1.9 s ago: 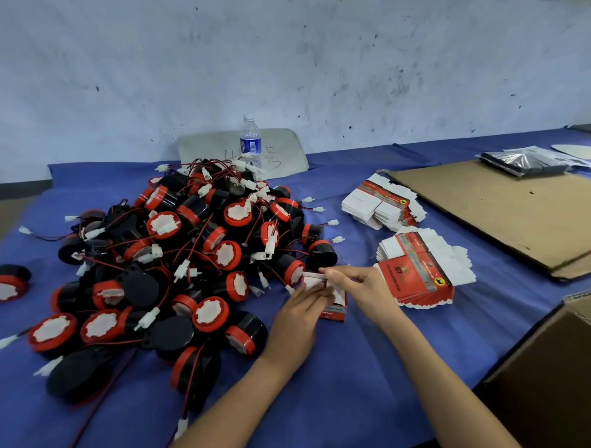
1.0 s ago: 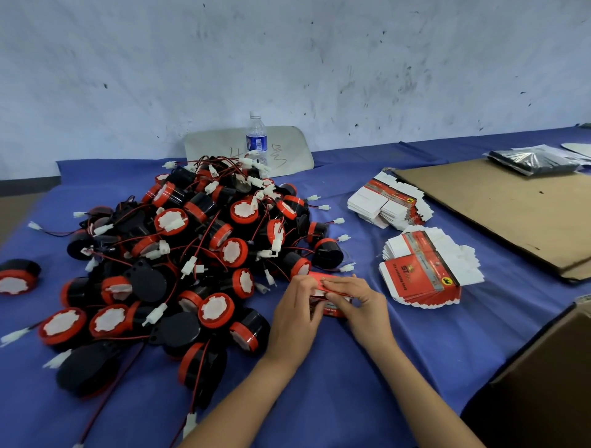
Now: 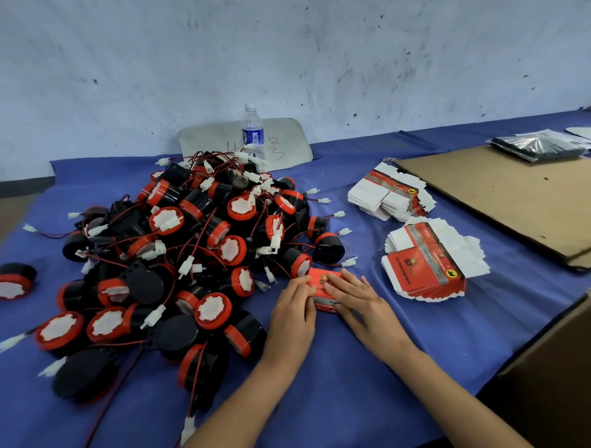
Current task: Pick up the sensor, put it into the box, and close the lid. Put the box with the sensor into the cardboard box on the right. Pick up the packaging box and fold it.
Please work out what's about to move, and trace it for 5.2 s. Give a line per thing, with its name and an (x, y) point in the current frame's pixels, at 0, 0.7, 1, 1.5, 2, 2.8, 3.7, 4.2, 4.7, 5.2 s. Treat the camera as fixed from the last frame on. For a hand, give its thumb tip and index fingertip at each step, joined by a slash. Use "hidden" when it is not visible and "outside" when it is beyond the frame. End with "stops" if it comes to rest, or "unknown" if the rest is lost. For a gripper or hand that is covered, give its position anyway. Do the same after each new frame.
red and white packaging box: (324, 289) (342, 308) (335, 316) (578, 232) hidden hidden hidden hidden hidden hidden
red and white packaging box: (435, 257) (435, 257) (435, 257) (435, 257) (435, 257) (428, 256) (361, 267) (325, 306) (338, 300) (331, 311)
left hand: (309, 297)/(316, 289) (344, 323)/(334, 287) (351, 333)/(327, 306) (322, 315)/(322, 287) (325, 314)/(331, 290) (326, 311)/(332, 296) (317, 281)/(327, 266) (289, 293)/(320, 292) (360, 335)/(339, 292) (355, 315)/(274, 246)
right hand: (336, 302)/(325, 278) (339, 295)/(343, 292) (356, 273)/(359, 303) (530, 221)/(512, 206) outside/(569, 204) (445, 267)/(432, 254) (389, 241)/(381, 252) (350, 278)/(334, 288) (332, 288)/(347, 281) (340, 313)/(316, 307)

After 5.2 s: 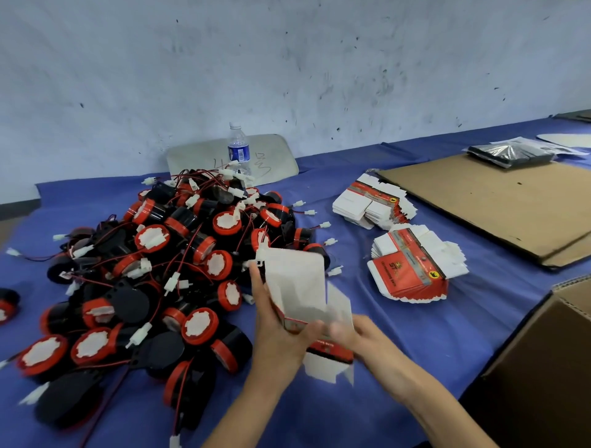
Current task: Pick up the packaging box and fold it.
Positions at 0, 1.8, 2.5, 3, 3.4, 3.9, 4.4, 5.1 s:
red and white packaging box: (312, 319) (339, 319) (341, 323) (321, 318) (330, 316) (329, 320) (325, 329) (331, 331)
left hand: (335, 322)/(257, 259) (328, 319)/(322, 279) (317, 305)/(313, 279) (323, 344)/(307, 292) (317, 310)/(319, 292) (299, 299)/(299, 273) (300, 306)/(297, 274) (320, 309)/(327, 296)
right hand: (320, 320)/(300, 317) (360, 311)/(371, 290) (374, 291)/(338, 294) (360, 287)/(332, 286) (353, 283)/(332, 281) (352, 287)/(328, 281) (342, 302)/(337, 284) (362, 289)/(330, 299)

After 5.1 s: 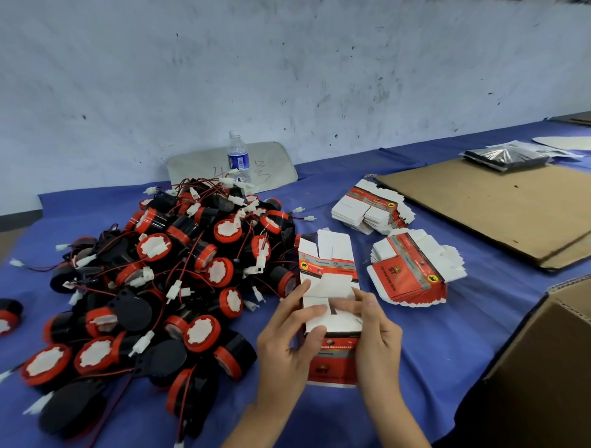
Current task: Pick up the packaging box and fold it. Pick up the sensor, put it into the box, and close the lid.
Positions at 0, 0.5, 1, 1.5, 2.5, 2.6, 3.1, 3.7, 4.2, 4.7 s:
red and white packaging box: (331, 336) (332, 332) (311, 347) (310, 348) (337, 341) (337, 341) (336, 336) (335, 321) (325, 342) (325, 342)
round red and black sensor with wire: (201, 333) (201, 333) (201, 333) (201, 333) (201, 333) (201, 333) (201, 333) (203, 332) (213, 260) (312, 295)
left hand: (320, 315)/(327, 301) (311, 298)/(325, 304) (296, 285)/(314, 306) (308, 280)/(320, 276) (359, 394)/(330, 282) (358, 392)/(330, 283) (355, 377)/(328, 277) (207, 341)/(223, 292) (245, 265)/(221, 239) (334, 319)/(322, 266)
right hand: (361, 293)/(330, 304) (356, 298)/(334, 296) (338, 303)/(319, 283) (319, 336)/(318, 284) (330, 341)/(319, 275) (330, 341)/(319, 276) (344, 328)/(321, 284) (329, 348)/(291, 306) (323, 320)/(317, 293) (394, 289)/(390, 288)

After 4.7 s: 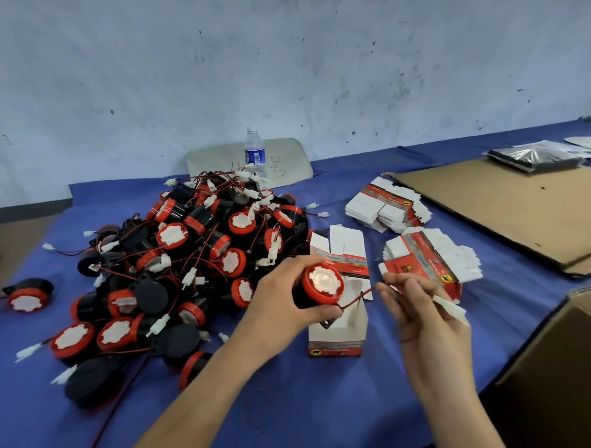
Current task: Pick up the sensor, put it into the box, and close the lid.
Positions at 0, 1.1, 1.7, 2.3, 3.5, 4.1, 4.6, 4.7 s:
red and white packaging box: (338, 333) (328, 326) (327, 327) (322, 331) (330, 333) stops
round red and black sensor with wire: (319, 285) (323, 321) (326, 327) (317, 332) (318, 333) stops
left hand: (341, 311)/(332, 259) (338, 345)/(302, 276) (348, 348)/(308, 279) (335, 329)/(306, 283) (323, 325)/(306, 288) stops
right hand: (404, 284)/(399, 283) (327, 326)/(313, 312) (327, 331)/(325, 310) (308, 326)/(314, 331) (350, 310)/(351, 274) (342, 315)/(351, 318) (343, 331)/(346, 315) (343, 331)/(344, 319)

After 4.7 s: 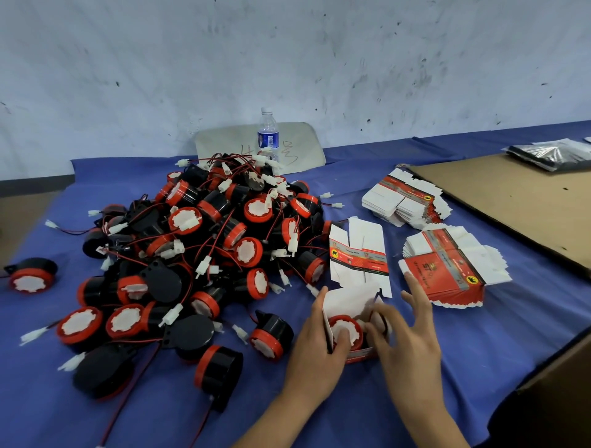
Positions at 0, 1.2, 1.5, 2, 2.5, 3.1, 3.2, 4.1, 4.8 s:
red and white packaging box: (353, 333) (355, 330) (348, 331) (350, 327) (355, 327) (355, 324) (356, 324) (339, 326) (340, 324)
round red and black sensor with wire: (344, 333) (355, 322) hidden hidden hidden hidden hidden hidden hidden
left hand: (344, 325)/(329, 286) (358, 337)/(346, 305) (352, 338)/(350, 313) (348, 345)/(352, 322) (369, 351)/(361, 327) (367, 346)/(362, 330) (368, 346)/(363, 331) (320, 320)/(325, 312) (324, 317)/(325, 308)
right hand: (364, 330)/(367, 317) (362, 323)/(358, 322) (360, 328)/(351, 302) (364, 330)/(365, 299) (402, 266)/(380, 266) (350, 292)/(336, 286) (349, 294)/(341, 283) (340, 332)/(332, 306) (342, 328)/(333, 311)

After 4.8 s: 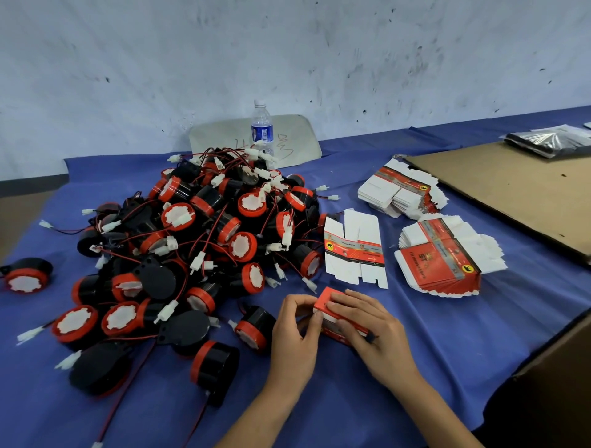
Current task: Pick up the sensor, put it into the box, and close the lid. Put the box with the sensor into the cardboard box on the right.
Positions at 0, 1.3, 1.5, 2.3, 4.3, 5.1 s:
red and white packaging box: (336, 316) (337, 314) (337, 314) (362, 327) hidden hidden
red and white packaging box: (354, 249) (354, 249) (354, 249) (354, 249) (363, 256) (368, 275)
left hand: (319, 309)/(320, 300) (324, 319)/(331, 310) (325, 320)/(330, 313) (366, 322)/(353, 312) (340, 270)/(338, 236) (360, 307)/(368, 302)
right hand: (337, 320)/(328, 304) (350, 323)/(332, 309) (348, 325)/(331, 310) (409, 296)/(373, 304) (501, 260)/(538, 238) (378, 278)/(343, 269)

